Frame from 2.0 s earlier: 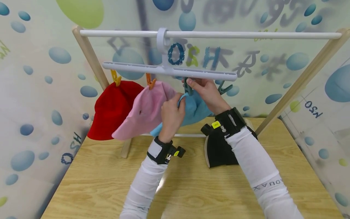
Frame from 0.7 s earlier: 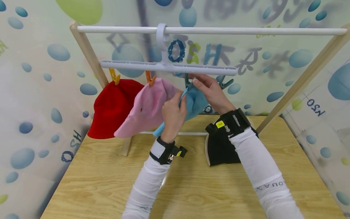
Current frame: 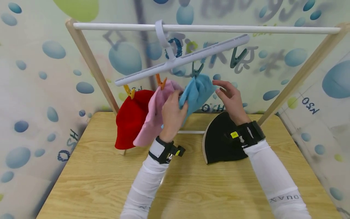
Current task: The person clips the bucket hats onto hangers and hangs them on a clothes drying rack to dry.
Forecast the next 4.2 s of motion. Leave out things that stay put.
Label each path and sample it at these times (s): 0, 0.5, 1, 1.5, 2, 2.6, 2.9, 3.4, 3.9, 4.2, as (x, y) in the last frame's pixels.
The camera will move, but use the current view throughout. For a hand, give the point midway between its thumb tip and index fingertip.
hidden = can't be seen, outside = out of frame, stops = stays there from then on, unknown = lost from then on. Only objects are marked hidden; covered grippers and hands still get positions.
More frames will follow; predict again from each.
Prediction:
light blue bucket hat: (194, 95) (193, 97) (197, 96) (187, 106) stops
left hand: (181, 96) (183, 93) (189, 100) (193, 107) (200, 115) (207, 128) (209, 137) (215, 151) (214, 161) (211, 162)
right hand: (212, 86) (220, 99) (226, 104) (230, 107) (232, 108) (238, 111) (239, 113) (242, 104) (243, 79) (243, 65)

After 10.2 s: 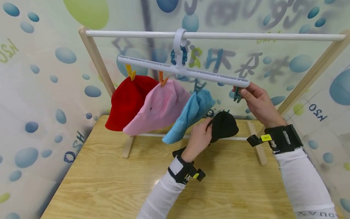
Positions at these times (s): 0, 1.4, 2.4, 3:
black bucket hat: (220, 127) (232, 122) (229, 116) (234, 117)
pale lavender clip hanger: (180, 70) (178, 70) (182, 71) (191, 71)
left hand: (210, 123) (225, 111) (223, 110) (222, 113)
right hand: (235, 88) (231, 89) (243, 83) (251, 80)

